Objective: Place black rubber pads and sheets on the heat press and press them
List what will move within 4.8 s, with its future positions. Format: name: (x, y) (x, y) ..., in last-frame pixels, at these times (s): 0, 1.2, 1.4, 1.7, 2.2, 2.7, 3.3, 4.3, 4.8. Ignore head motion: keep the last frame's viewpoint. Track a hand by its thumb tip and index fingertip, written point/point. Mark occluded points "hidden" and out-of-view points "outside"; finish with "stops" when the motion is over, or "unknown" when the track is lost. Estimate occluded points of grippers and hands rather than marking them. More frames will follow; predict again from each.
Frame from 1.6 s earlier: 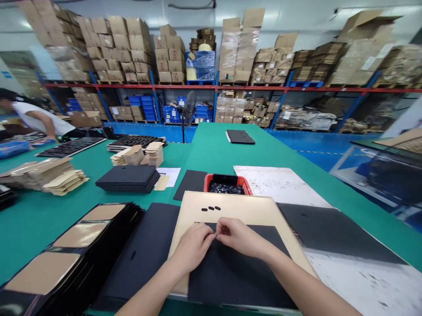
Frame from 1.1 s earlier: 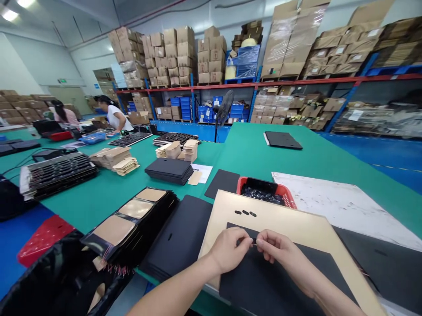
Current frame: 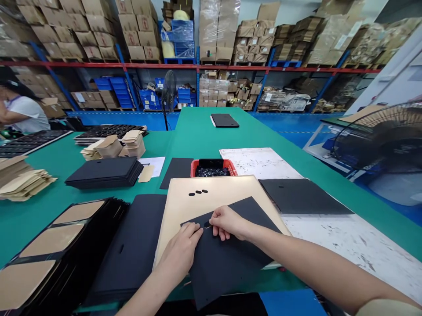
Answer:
black sheet with oval slot: (231, 250) (233, 248) (233, 248) (231, 246) (230, 246) (222, 224) (224, 219) (295, 198) (296, 196)
small black oval rubber pad: (208, 225) (208, 222) (207, 222) (211, 224) (211, 224) (211, 224) (209, 204) (278, 188) (279, 186)
left hand: (191, 239)/(206, 231) (189, 236)/(206, 224) (189, 235)/(207, 223) (186, 234)/(207, 221) (188, 238)/(208, 224) (203, 232)/(202, 210) (203, 254)/(203, 211) unknown
right hand: (211, 223)/(212, 227) (211, 224)/(214, 228) (211, 222)/(213, 228) (220, 210)/(219, 215) (221, 223)/(211, 220) (220, 220)/(211, 209) (282, 227)/(278, 212) (353, 201)/(351, 203) (349, 200)/(350, 203)

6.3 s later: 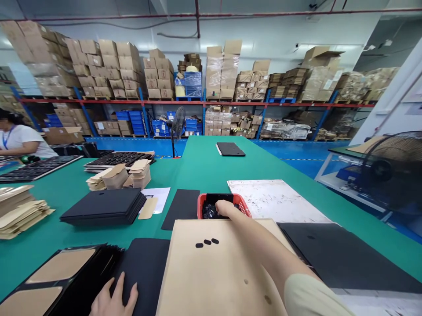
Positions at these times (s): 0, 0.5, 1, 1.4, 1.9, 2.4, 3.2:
black sheet with oval slot: (140, 276) (140, 276) (140, 276) (140, 276) (136, 290) (131, 314) outside
right hand: (214, 210)/(215, 207) (221, 207)/(223, 207) (221, 209)/(221, 212) (227, 227)/(227, 236) (245, 238)/(235, 237) (258, 270)/(248, 265) (255, 308)/(233, 275)

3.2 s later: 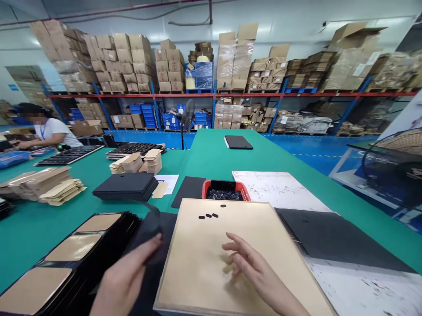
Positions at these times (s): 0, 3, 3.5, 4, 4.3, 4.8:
black sheet with oval slot: (146, 246) (229, 296) hidden hidden hidden hidden
black three-window panel sheet: (74, 248) (219, 237) (228, 255) (228, 257) (225, 256) (223, 256)
left hand: (145, 262)/(157, 246) (186, 225)/(181, 221) (197, 248)/(193, 241) stops
right hand: (238, 250)/(226, 235) (270, 253)/(266, 256) (273, 263)/(280, 277) (272, 264)/(291, 280) (273, 265)/(293, 278) (278, 264)/(290, 280)

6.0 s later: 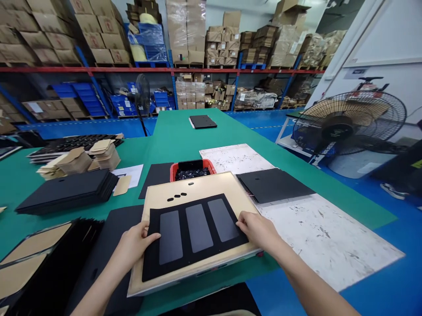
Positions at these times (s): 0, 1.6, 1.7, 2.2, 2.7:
left hand: (159, 231)/(154, 229) (145, 235)/(145, 219) (143, 227)/(147, 214) (143, 225)/(147, 227) (144, 226)/(149, 227)
right hand: (241, 221)/(243, 227) (238, 221)/(246, 224) (234, 220)/(241, 222) (183, 222)/(185, 223) (157, 228)/(153, 226)

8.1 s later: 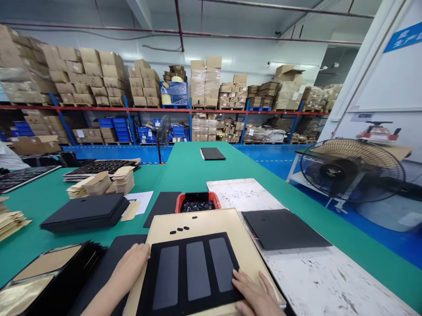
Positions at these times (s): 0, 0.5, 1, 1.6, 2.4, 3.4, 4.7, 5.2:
black sheet with oval slot: hidden hidden hidden (200, 279) (209, 275) (206, 275) (208, 286) (208, 286)
black three-window panel sheet: (197, 270) (199, 287) (199, 287) hidden hidden hidden hidden hidden
small black oval rubber pad: (194, 217) (194, 217) (194, 217) (194, 217) (194, 217) (194, 220) (185, 257) (184, 259)
left hand: (145, 255)/(146, 264) (134, 288)/(138, 293) outside/(181, 315) (161, 249)/(159, 232) (188, 281)/(177, 251) (181, 275)/(177, 250) (165, 286)/(183, 267) (165, 285)/(183, 267)
right hand: (236, 303)/(228, 283) (237, 303)/(231, 282) outside/(230, 279) (233, 235)/(232, 234) (210, 227)/(209, 221) (197, 222)/(196, 222) (188, 253)/(189, 260) (188, 258)/(189, 264)

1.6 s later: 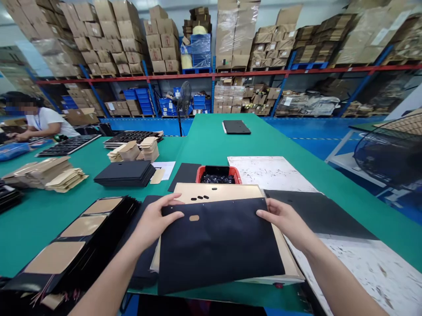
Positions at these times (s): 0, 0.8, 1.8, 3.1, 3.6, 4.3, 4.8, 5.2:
small black oval rubber pad: (214, 189) (214, 189) (213, 190) (205, 220) (204, 221) (204, 221) (205, 222) hidden
left hand: (183, 212)/(181, 197) (206, 239)/(197, 214) (200, 233)/(197, 213) (187, 238)/(202, 227) (187, 237)/(202, 227) (188, 234)/(203, 223) (186, 237)/(204, 223) (191, 233)/(207, 221)
right hand: (256, 210)/(254, 209) (229, 198)/(228, 193) (217, 192)/(215, 192) (207, 217)/(208, 223) (207, 221)/(208, 226) (207, 222)/(209, 227) (219, 212)/(218, 218) (219, 216)/(215, 218)

